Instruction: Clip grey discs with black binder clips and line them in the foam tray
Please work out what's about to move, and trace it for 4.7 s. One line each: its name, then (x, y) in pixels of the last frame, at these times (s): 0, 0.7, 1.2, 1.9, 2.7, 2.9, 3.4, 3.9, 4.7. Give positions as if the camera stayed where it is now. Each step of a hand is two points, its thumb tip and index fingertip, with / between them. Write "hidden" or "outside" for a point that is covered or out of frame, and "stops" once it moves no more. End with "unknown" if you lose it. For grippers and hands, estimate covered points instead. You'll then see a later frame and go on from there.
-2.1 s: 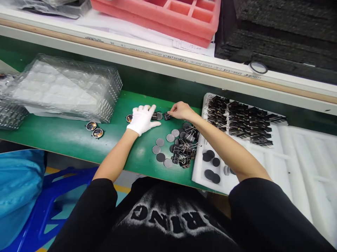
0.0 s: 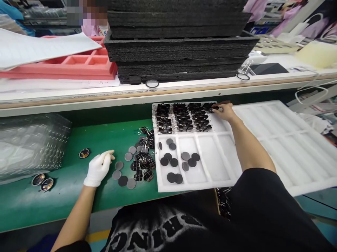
round watch case with orange interior: (84, 153) (102, 151) (120, 144) (122, 145) (121, 146) (121, 147) (116, 146) (117, 145) (115, 144)
grey disc: (216, 107) (207, 113) (207, 113) hidden hidden hidden hidden hidden hidden
grey disc: (172, 146) (172, 147) (125, 142) (121, 143) (121, 144) (121, 145) (116, 145) (117, 144) (115, 142)
black binder clip: hidden hidden hidden (145, 138) (140, 138) (134, 139) (123, 141) (126, 141) (115, 140)
left hand: (109, 155)/(114, 153) (106, 152)/(101, 145) (124, 147)/(119, 136) (125, 146)/(121, 140) (124, 147)/(120, 142) (124, 147)/(120, 142) (119, 148)/(115, 143) (119, 148)/(116, 136) (120, 149)/(114, 134)
right hand: (213, 109)/(211, 108) (177, 149)/(173, 147) (126, 142)/(125, 139) (145, 142)/(145, 139) (141, 138)/(146, 141) (133, 137)/(136, 139) (115, 133)/(125, 134) (120, 123)/(124, 121) (138, 137)/(138, 130)

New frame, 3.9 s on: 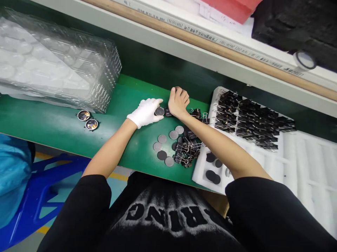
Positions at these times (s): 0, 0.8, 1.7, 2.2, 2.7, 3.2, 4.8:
grey disc: (160, 111) (161, 109) (160, 111) (161, 113) (164, 112) (165, 110) (287, 130)
black binder clip: (168, 112) (163, 106) (155, 110) (156, 113) (160, 113) (161, 112) (287, 130)
black binder clip: (196, 113) (196, 113) (171, 111) (170, 110) (171, 110) (171, 110) (296, 132)
left hand: (161, 117)/(162, 102) (165, 120)/(164, 99) (159, 117)/(152, 109) (162, 117)/(154, 111) (165, 117)/(156, 110) (166, 115)/(158, 112) (152, 113)/(152, 110)
right hand: (174, 90)/(174, 88) (190, 115)/(190, 108) (169, 87)/(172, 95) (174, 88)/(174, 85) (176, 87)/(174, 87) (174, 82)/(170, 87) (290, 133)/(292, 126)

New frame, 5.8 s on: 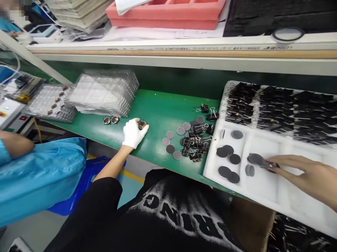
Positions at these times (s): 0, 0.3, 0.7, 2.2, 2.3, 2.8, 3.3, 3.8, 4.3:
round watch case with orange interior: (142, 125) (169, 114) (172, 113) (170, 113) (170, 113) (174, 112) (174, 112) (174, 113) (176, 110)
grey disc: (256, 159) (254, 134) (175, 112) (173, 114) (174, 114) (177, 113) (174, 115) (177, 113) (180, 112)
black binder clip: (204, 109) (204, 109) (204, 109) (181, 110) (180, 110) (182, 111) (172, 110) stops
black binder clip: (212, 115) (212, 115) (212, 115) (212, 115) (212, 115) (212, 115) (212, 115) (184, 105) (186, 108)
left hand: (146, 126)/(138, 120) (172, 116)/(167, 111) (176, 117)/(173, 111) (172, 117)/(171, 111) (172, 117)/(172, 111) (177, 116)/(175, 109) (176, 118)/(173, 103) (172, 116)/(170, 108) (175, 114)/(173, 106)
right hand: (273, 168)/(269, 163) (253, 137)/(252, 136) (178, 112)/(174, 113) (178, 89)/(180, 89) (181, 89)/(182, 89) (184, 89)/(185, 90) (204, 105)/(204, 103) (189, 103)/(190, 105) (185, 86)/(186, 89)

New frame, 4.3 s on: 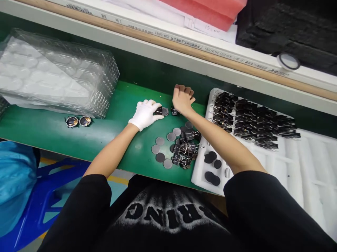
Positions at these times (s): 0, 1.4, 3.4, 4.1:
round watch case with orange interior: (164, 113) (179, 119) hidden hidden
round watch case with orange interior: (85, 121) (85, 121) (97, 124) (157, 116)
grey disc: (164, 111) (180, 118) hidden hidden
black binder clip: (158, 111) (178, 119) hidden hidden
black binder clip: (175, 111) (193, 121) hidden hidden
left hand: (162, 116)/(160, 107) (163, 102)/(164, 112) (102, 130)/(94, 120) (155, 120)/(158, 106)
right hand: (175, 86)/(175, 88) (183, 122)/(184, 118) unknown

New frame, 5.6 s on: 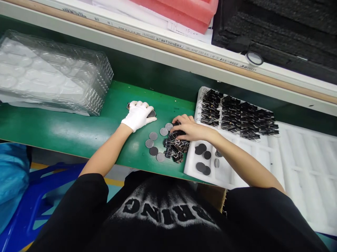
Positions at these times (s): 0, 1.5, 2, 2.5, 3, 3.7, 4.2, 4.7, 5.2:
round watch case with orange interior: (151, 115) (156, 108) (156, 109) (156, 111) (155, 110) (158, 112) (159, 109) hidden hidden
grey disc: (151, 113) (156, 107) (156, 108) (156, 110) (155, 110) (158, 110) (160, 108) (199, 116) (280, 134)
black binder clip: (176, 133) (162, 111) (162, 111) (152, 109) (150, 109) (154, 111) (155, 107) (194, 115) (275, 132)
black binder clip: hidden hidden hidden (184, 125) (164, 110) (164, 112) (164, 109) (207, 117) (285, 135)
left hand: (155, 118)/(152, 111) (155, 112)/(159, 104) (156, 113)/(160, 103) (152, 115)/(155, 107) (153, 114)/(151, 103) (157, 115)/(154, 108) (158, 109)/(155, 103) (167, 100)/(165, 114) (162, 106)/(162, 112)
right hand: (177, 138)/(170, 134) (170, 92)/(170, 91) (172, 86)/(167, 90) (183, 126)/(180, 124) (163, 110)/(160, 102) (169, 90)/(171, 91) (167, 91)/(166, 87) (203, 117)/(198, 113) (279, 134)/(270, 128)

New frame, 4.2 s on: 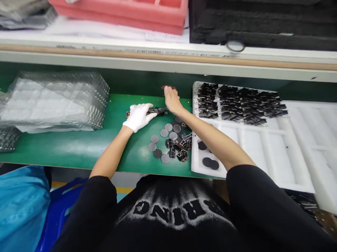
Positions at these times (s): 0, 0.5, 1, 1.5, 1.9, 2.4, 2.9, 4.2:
round watch case with orange interior: (128, 114) (128, 114) (128, 114) (128, 114) (128, 114) (129, 114) (136, 119) (153, 116)
round watch case with orange interior: (136, 121) (136, 121) (136, 121) (136, 121) (136, 121) (131, 116) (127, 112) (130, 115)
grey disc: (157, 111) (195, 112) (289, 114) (289, 113) (288, 115) hidden hidden hidden
grey disc: hidden hidden (222, 138) (222, 138) (222, 138) (222, 138) (214, 124) (153, 114)
black binder clip: (152, 111) (190, 111) (283, 114) (283, 113) (282, 115) hidden hidden hidden
black binder clip: (162, 111) (203, 112) (296, 115) (293, 113) (293, 115) hidden hidden hidden
left hand: (155, 112)/(152, 108) (160, 103)/(163, 116) (158, 108)/(160, 114) (157, 110)/(160, 115) (158, 112)/(160, 116) (139, 117)/(134, 106) (139, 125)/(135, 113) (156, 118)/(149, 112)
right hand: (161, 94)/(159, 90) (199, 112)/(194, 109) (288, 114)/(277, 110) (291, 115)/(288, 105) (285, 119)/(285, 114) (242, 137)/(238, 131) (215, 130)/(209, 121) (164, 132)/(173, 131)

